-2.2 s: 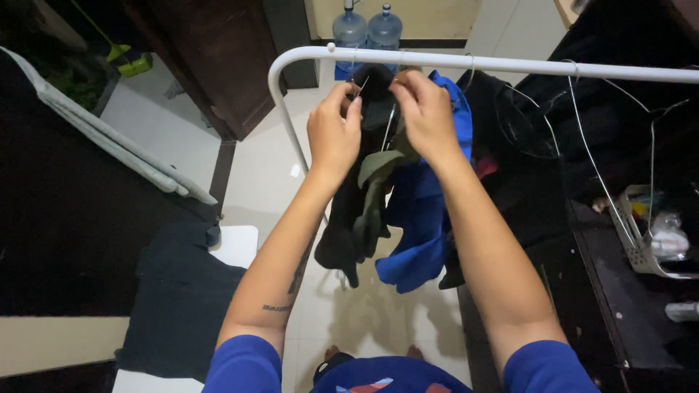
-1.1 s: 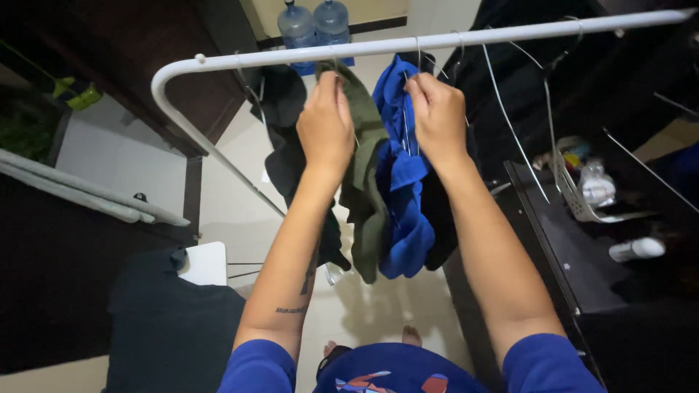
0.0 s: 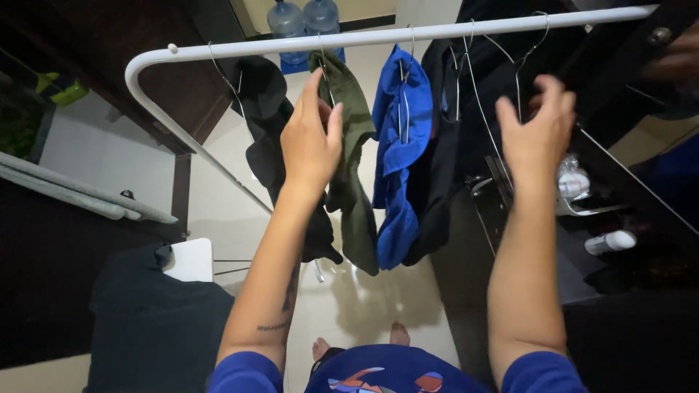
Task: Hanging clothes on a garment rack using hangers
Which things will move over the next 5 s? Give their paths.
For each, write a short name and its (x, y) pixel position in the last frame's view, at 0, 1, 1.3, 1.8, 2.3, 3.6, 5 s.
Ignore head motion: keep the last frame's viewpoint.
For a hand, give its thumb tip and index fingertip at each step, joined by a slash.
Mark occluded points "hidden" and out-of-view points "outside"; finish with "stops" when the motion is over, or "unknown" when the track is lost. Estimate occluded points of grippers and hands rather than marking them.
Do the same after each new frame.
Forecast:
dark gray polo shirt: (153, 325) (153, 325) (153, 325) (153, 325) (153, 325) (210, 356) (140, 370)
olive green shirt: (349, 169) (328, 171) stops
wire hanger: (502, 109) (488, 209) (458, 272) (358, 307) (247, 346) (206, 287) (164, 326)
left hand: (337, 108)/(320, 74) (399, 280)/(407, 276) (403, 317)/(406, 313) (355, 325)/(350, 307) (242, 337)/(245, 331) outside (64, 371)/(79, 381)
right hand: (505, 103)/(532, 85) (494, 241)/(479, 242) (454, 293)/(443, 295) (374, 325)/(371, 337) (279, 347)/(285, 352) (247, 291)/(250, 305) (231, 289)/(240, 310)

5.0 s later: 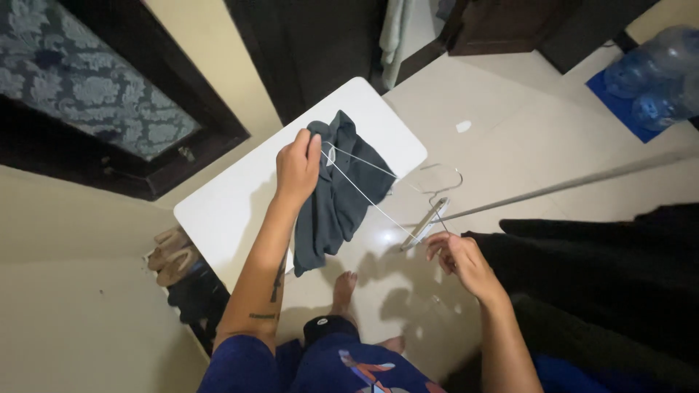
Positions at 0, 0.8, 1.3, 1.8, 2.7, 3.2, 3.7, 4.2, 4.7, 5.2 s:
dark gray polo shirt: (336, 191) (404, 200) (451, 253) (413, 212) (415, 178) (404, 188) (437, 194) (435, 189) (458, 174) (451, 158)
wire hanger: (393, 196) (473, 241) (497, 243) (497, 220) (425, 133) (457, 151) (500, 154) (496, 148) (514, 128) (509, 109)
left hand: (316, 136)/(311, 151) (473, 256)/(459, 250) (490, 237)/(523, 218) (483, 202)/(499, 193) (409, 126)/(394, 131) (456, 141)/(443, 142) (429, 125)/(431, 113) (387, 95)/(399, 68) (438, 96)/(452, 89) (419, 81)/(438, 73)
right hand: (451, 233)/(425, 244) (497, 276)/(465, 279) (525, 283)/(487, 276) (449, 228)/(473, 212) (523, 166)/(553, 148) (462, 159)/(473, 161) (519, 150)/(509, 169) (513, 154)/(510, 155) (545, 124)/(537, 125) (552, 145)/(560, 114)

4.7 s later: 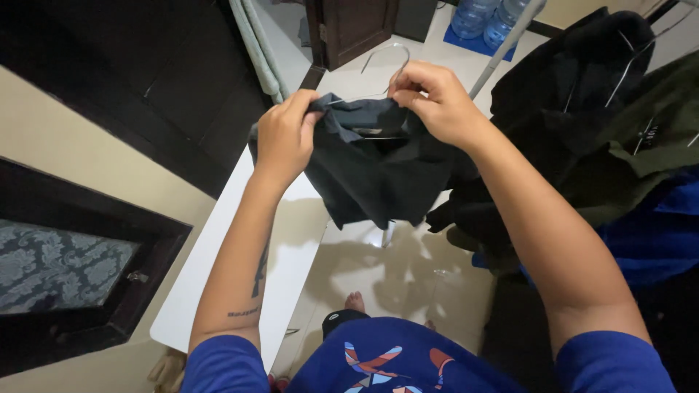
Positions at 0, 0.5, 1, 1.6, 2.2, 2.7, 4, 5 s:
dark gray polo shirt: (366, 164) (354, 154) (381, 169) (390, 186) (410, 207) (472, 272) (664, 368) outside
wire hanger: (380, 109) (369, 98) (389, 96) (400, 116) (445, 134) (534, 249) outside outside
left hand: (314, 115)/(320, 105) (293, 112)/(302, 99) (333, 104)/(330, 56) (401, 60)/(403, 77) (470, 93)/(469, 111) (559, 242)/(541, 260) outside outside
right hand: (399, 96)/(393, 99) (412, 108)/(405, 83) (431, 105)/(437, 112) (457, 131)/(464, 137) (449, 129)/(453, 131) (521, 259)/(513, 265) outside outside

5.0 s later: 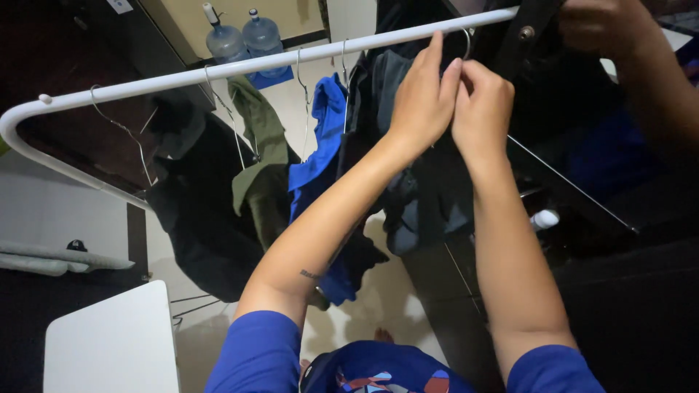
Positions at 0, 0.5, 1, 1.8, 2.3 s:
dark gray polo shirt: (421, 186) (423, 185) (424, 186) (443, 150) (443, 150)
bright blue shirt: (322, 153) (322, 153) (322, 153) (337, 178) (335, 179)
black shirt with red print: (360, 142) (360, 142) (360, 142) (370, 188) (384, 186)
wire hanger: (459, 82) (454, 58) (448, 70) stops
left hand: (456, 63)/(439, 29) (452, 59)/(451, 28) (434, 93)/(441, 80) (325, 113)/(319, 107) (315, 115)/(316, 108)
right hand: (458, 72)/(449, 81) (454, 54)/(448, 57) (446, 65)/(442, 65) (365, 105)/(359, 110) (382, 105)/(375, 106)

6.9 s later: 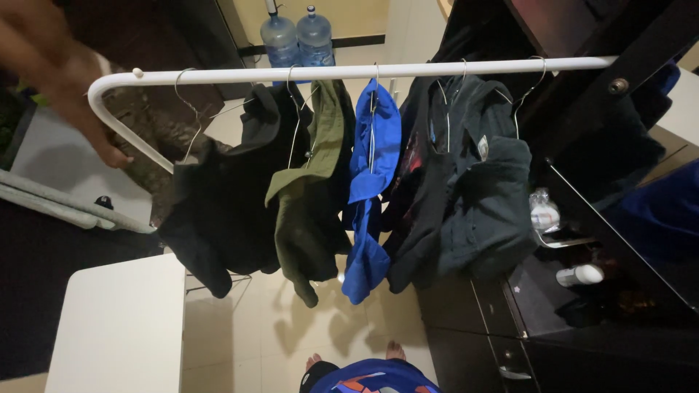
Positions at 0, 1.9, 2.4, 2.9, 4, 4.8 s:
black shirt: (224, 196) (224, 196) (224, 196) (224, 196) (243, 189) (245, 300)
wire hanger: (201, 126) (201, 126) (201, 126) (201, 126) (215, 104) (184, 265)

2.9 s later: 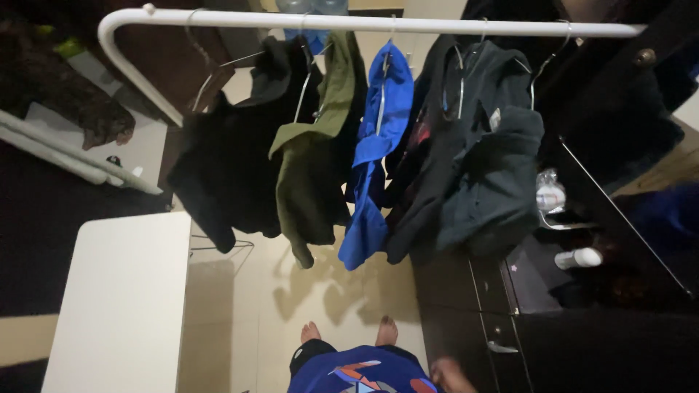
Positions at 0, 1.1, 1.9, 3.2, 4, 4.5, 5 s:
black shirt: (227, 153) (253, 145) (249, 254) (153, 266) (158, 307) (171, 301) (164, 298)
wire hanger: (211, 74) (231, 52) (192, 214) (157, 232) (266, 166) (277, 105) (259, 100)
left hand: (246, 327)/(251, 336) (214, 102)/(213, 95) (229, 266)/(214, 261) (74, 289)/(71, 271) (111, 290)/(108, 283) (133, 289)/(128, 284) (118, 296)/(118, 286)
right hand: (436, 366)/(434, 367) (365, 280)/(358, 281) (315, 300)/(313, 304) (181, 216)/(171, 222) (308, 87)/(303, 97) (304, 38)/(297, 44) unknown

